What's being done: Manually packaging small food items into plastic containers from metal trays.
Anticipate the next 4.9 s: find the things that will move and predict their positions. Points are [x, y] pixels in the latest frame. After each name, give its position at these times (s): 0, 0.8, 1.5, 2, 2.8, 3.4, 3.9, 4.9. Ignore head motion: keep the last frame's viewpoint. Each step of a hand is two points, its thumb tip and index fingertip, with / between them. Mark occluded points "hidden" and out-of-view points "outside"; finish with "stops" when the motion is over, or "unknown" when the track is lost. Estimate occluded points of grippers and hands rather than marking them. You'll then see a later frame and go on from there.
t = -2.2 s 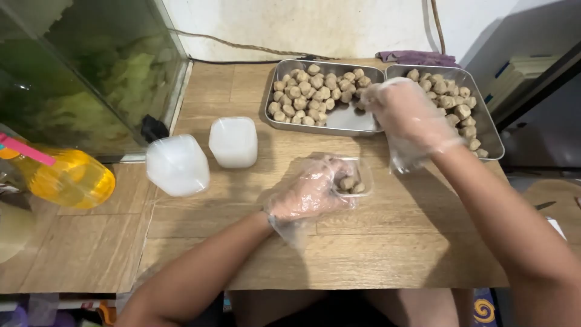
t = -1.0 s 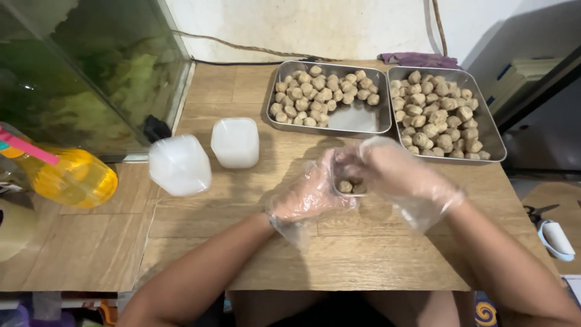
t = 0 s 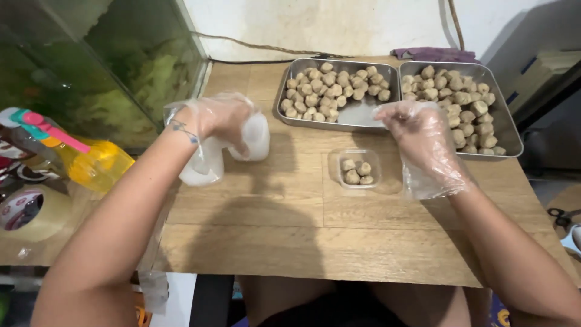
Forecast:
clear plastic container: [358, 170] [358, 170] [372, 179] [444, 244] hidden hidden hidden hidden
clear plastic lid: [248, 130] [360, 138] [372, 173] hidden hidden hidden hidden hidden
clear plastic container: hidden hidden hidden hidden [191, 147] [184, 148] [328, 181] [355, 173]
small bunch of meatballs: hidden hidden hidden hidden hidden hidden [375, 93] [354, 177]
left hand: [247, 158]/[249, 127] [385, 171]/[367, 119] [374, 181]/[372, 168] [421, 224]/[406, 227] [194, 179]/[200, 130] [175, 138]/[178, 136] [309, 185]/[318, 180] [360, 175]/[366, 149]
right hand: [380, 119]/[376, 114] [358, 178]/[352, 129] [343, 130]/[348, 117] [306, 47]/[316, 74] [364, 124]/[403, 156] [397, 108]/[397, 120] [372, 90]/[381, 87] [349, 191]/[351, 187]

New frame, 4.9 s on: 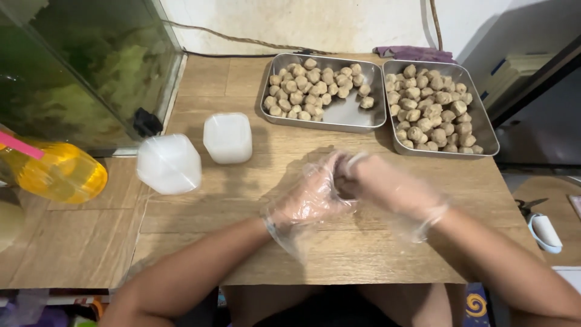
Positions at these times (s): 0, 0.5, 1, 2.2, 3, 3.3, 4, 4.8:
clear plastic lid: hidden hidden hidden hidden hidden hidden [232, 133] [254, 97]
pair of meatballs: [366, 96] [366, 96] [370, 102] [350, 165] [350, 171] stops
left hand: [352, 180]/[357, 152] [353, 206]/[345, 146] [353, 201]/[348, 170] [356, 204]/[349, 162] [350, 206]/[342, 154] [297, 186]/[296, 124] [234, 172]/[216, 130] [273, 91]/[258, 105]
right hand: [344, 198]/[345, 193] [376, 171]/[368, 160] [369, 135]/[368, 134] [345, 150]/[344, 150] [352, 164]/[343, 180] [369, 128]/[364, 120] [376, 132]/[367, 124] [372, 133]/[367, 124]

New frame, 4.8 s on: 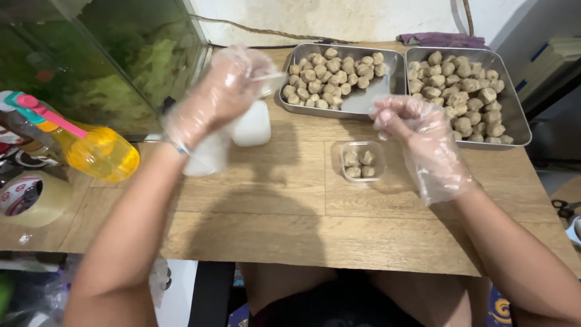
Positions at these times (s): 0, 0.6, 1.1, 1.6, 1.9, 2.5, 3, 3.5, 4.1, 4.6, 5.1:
clear plastic container: [361, 162] [361, 162] [357, 163] [446, 211] [453, 223] hidden hidden hidden hidden hidden hidden
clear plastic lid: [267, 82] [366, 156] [357, 157] [449, 208] hidden hidden hidden hidden hidden hidden hidden
clear plastic container: hidden hidden hidden hidden hidden [191, 146] [186, 148] [325, 155] [364, 173] [356, 163] [356, 163]
small bunch of meatballs: [361, 172] hidden hidden [434, 220] hidden hidden hidden hidden hidden hidden hidden
small bunch of meatballs: hidden hidden hidden hidden hidden hidden hidden hidden [358, 92] [371, 93] [359, 151]
left hand: [284, 76]/[270, 90] [354, 194]/[345, 136] [358, 161]/[352, 141] [415, 188]/[422, 170] [320, 128]/[349, 132] [178, 185]/[196, 115] [176, 174]/[189, 113] [307, 189]/[331, 131] [366, 202]/[373, 147] [355, 198]/[356, 147] [352, 193]/[345, 152]
right hand: [381, 117]/[377, 109] [378, 150]/[371, 138] [370, 154]/[367, 150] [330, 43]/[327, 53] [327, 71]/[322, 77] [349, 115]/[341, 97] [378, 125]/[427, 155] [362, 100]/[363, 95] [351, 100]/[349, 85] [362, 101]/[376, 96] [368, 164]/[364, 159]

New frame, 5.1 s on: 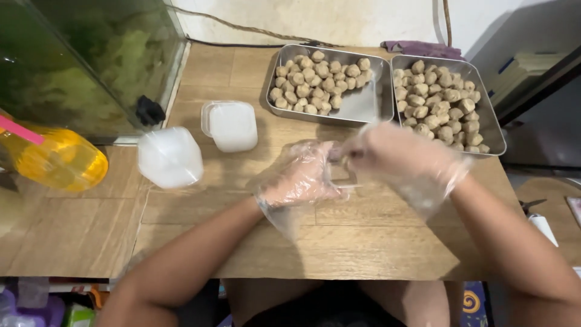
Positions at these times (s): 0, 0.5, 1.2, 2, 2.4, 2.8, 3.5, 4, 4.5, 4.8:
clear plastic lid: [223, 119] [223, 119] [223, 119] [223, 119] [223, 119] [223, 119] [229, 119] [356, 157] [354, 163] [353, 168]
small bunch of meatballs: [350, 158] [344, 166] [347, 170] stops
brown meatball: hidden hidden hidden [337, 90] [341, 95] [343, 176] [344, 180] [344, 180] [344, 180] hidden
left hand: [343, 201]/[335, 158] [345, 200]/[336, 152] [338, 196]/[333, 159] [342, 197]/[337, 156] [338, 194]/[339, 144] [345, 197]/[341, 154] [220, 150]/[218, 114] [358, 172]/[357, 160] [328, 159]/[324, 154] [343, 167]/[338, 156]
right hand: [361, 173]/[356, 167] [354, 188]/[361, 185] [333, 122]/[333, 107] [332, 99]/[336, 92] [327, 105]/[335, 101] [347, 174]/[340, 166] [367, 139]/[367, 140] [357, 159]/[351, 147] [367, 162]/[362, 143] [358, 170]/[359, 158]

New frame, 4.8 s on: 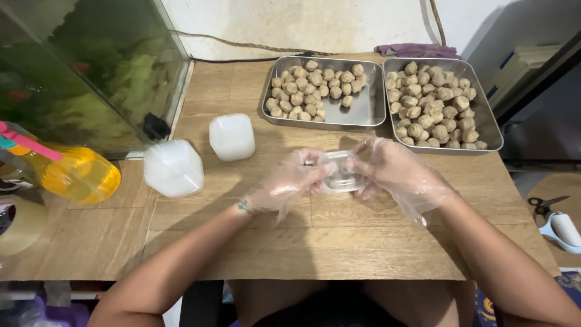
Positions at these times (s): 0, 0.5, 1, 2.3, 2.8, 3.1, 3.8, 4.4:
clear plastic container: [341, 174] [422, 214] [464, 241] hidden hidden hidden hidden hidden
clear plastic lid: [341, 170] [423, 211] hidden hidden hidden hidden hidden hidden
clear plastic container: hidden hidden hidden [319, 182] [345, 180] stops
small bunch of meatballs: [341, 173] [414, 219] hidden hidden hidden hidden hidden hidden
brown meatball: [347, 102] [347, 102] hidden [345, 104] [354, 158] [353, 189] stops
brown meatball: hidden hidden hidden hidden hidden hidden [343, 148] [340, 186]
left hand: [332, 169]/[331, 159] [406, 208]/[399, 192] [226, 158]/[215, 123] [311, 203]/[302, 187] [352, 216]/[350, 153] [348, 214]/[352, 161] [350, 218]/[349, 160] [351, 216]/[346, 152]
right hand: [349, 171]/[351, 160] [329, 55]/[326, 67] [327, 88]/[326, 96] [345, 100]/[335, 98] [346, 176]/[344, 164] [325, 161]/[329, 160] [347, 175]/[333, 157] [315, 121]/[314, 116]

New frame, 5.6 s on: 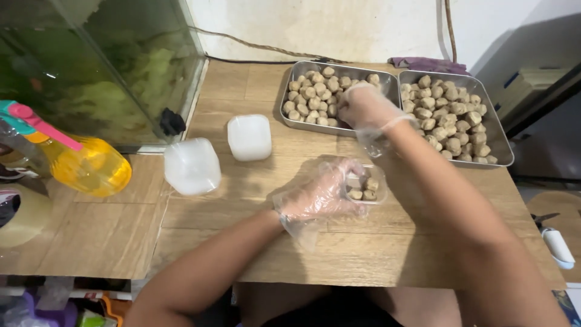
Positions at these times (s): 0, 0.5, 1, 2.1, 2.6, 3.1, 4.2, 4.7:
clear plastic container: [364, 184] [364, 184] [364, 184] [364, 184] [367, 182] [405, 205] hidden hidden
clear plastic lid: hidden hidden [255, 132] [393, 158] [371, 176] [408, 200] hidden hidden
brown meatball: [343, 111] [357, 176] [361, 179] hidden hidden hidden hidden hidden
left hand: [365, 215]/[362, 176] [370, 215]/[360, 157] [260, 172]/[254, 130] [380, 157]/[386, 149] [363, 168]/[355, 169] [410, 204]/[397, 190] [197, 200]/[208, 155] [188, 189]/[189, 136]
right hand: [344, 117]/[343, 118] [370, 164]/[361, 164] [391, 134]/[389, 131] [373, 200]/[372, 136] [373, 213]/[358, 169] [367, 151]/[360, 131] [392, 134]/[391, 143] [398, 149]/[439, 176]

